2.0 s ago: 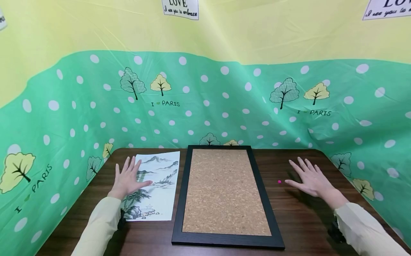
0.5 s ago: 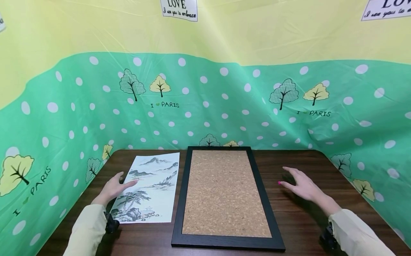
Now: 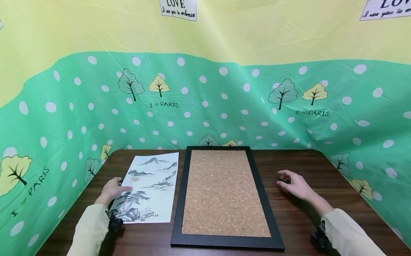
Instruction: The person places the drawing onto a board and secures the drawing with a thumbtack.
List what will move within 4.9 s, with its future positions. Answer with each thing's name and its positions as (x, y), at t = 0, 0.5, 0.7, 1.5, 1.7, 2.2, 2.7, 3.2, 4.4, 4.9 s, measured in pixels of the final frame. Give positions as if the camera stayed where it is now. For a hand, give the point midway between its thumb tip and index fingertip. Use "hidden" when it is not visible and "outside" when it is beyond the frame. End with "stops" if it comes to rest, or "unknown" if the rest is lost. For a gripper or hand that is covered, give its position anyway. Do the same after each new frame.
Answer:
landscape ink drawing on white paper: (148, 186) (148, 185) (148, 185) (148, 188) (147, 186) (143, 182) (141, 176) (150, 171) (212, 180) (220, 189)
left hand: (130, 185) (130, 189) (129, 189) (125, 193) (124, 192) (118, 186) (116, 181) (125, 175) (188, 181) (197, 190)

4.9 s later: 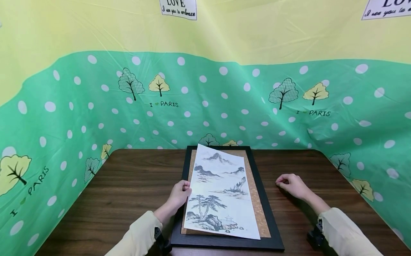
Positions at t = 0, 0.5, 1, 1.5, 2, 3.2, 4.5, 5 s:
left hand: (197, 190) (196, 188) (198, 189) (196, 186) (189, 187) stops

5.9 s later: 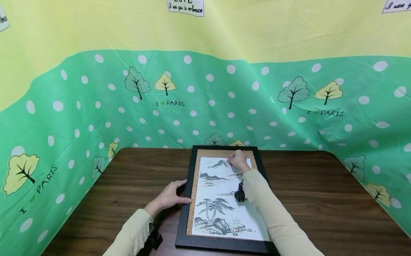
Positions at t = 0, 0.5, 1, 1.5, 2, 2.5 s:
right hand: (235, 163) (234, 161) (238, 160) (252, 161) (275, 166) (291, 176)

